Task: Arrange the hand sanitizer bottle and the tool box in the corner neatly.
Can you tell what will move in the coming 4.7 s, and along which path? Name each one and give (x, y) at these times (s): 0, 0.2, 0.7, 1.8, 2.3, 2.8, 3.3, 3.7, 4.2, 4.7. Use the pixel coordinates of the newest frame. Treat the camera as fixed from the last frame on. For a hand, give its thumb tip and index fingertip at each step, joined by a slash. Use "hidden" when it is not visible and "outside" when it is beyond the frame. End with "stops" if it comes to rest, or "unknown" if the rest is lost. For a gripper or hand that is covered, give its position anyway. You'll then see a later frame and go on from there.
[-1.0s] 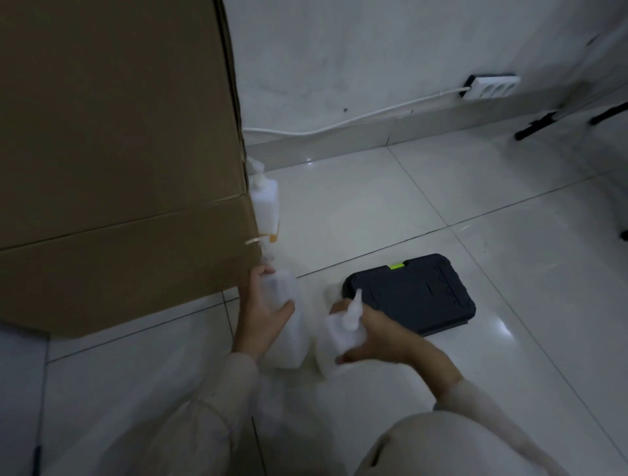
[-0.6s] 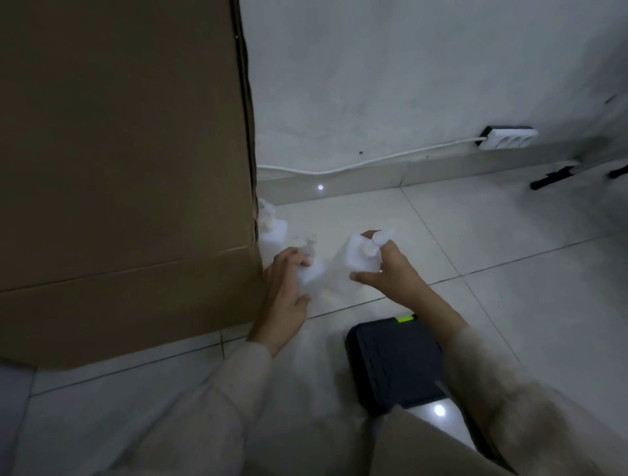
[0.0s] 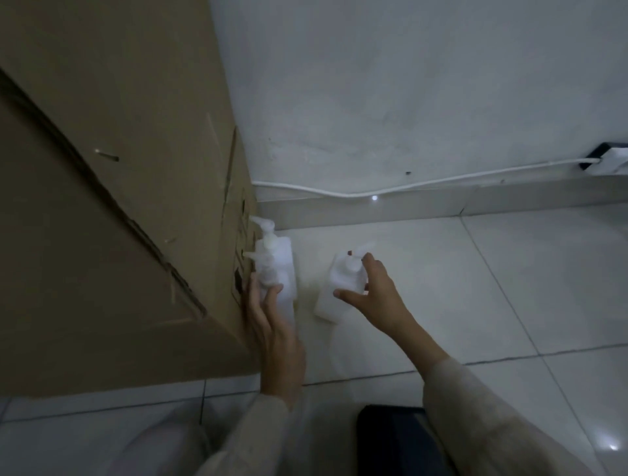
translucent white pump bottle: (341, 288) (328, 260) (284, 230) (272, 222) stops
black tool box with green latch: (402, 444) (402, 444) (402, 444) (402, 444) outside (434, 434) (427, 404) (372, 325) (332, 279) (330, 272)
left hand: (281, 322)/(276, 285) (288, 339)/(279, 292) (283, 347)/(266, 301) (311, 371)/(278, 337) outside/(360, 390) (384, 380)/(359, 348) (395, 426)/(368, 332) (389, 394)/(364, 327) (317, 320)/(318, 287) (317, 319)/(315, 282)
right hand: (333, 295)/(348, 258) (321, 269)/(334, 235) (285, 242)/(290, 215) (338, 302)/(317, 301) (494, 450)/(526, 432) (494, 413)/(505, 422) (490, 398)/(509, 383) (408, 368)/(430, 358) (341, 323)/(367, 323) (339, 321)/(371, 302)

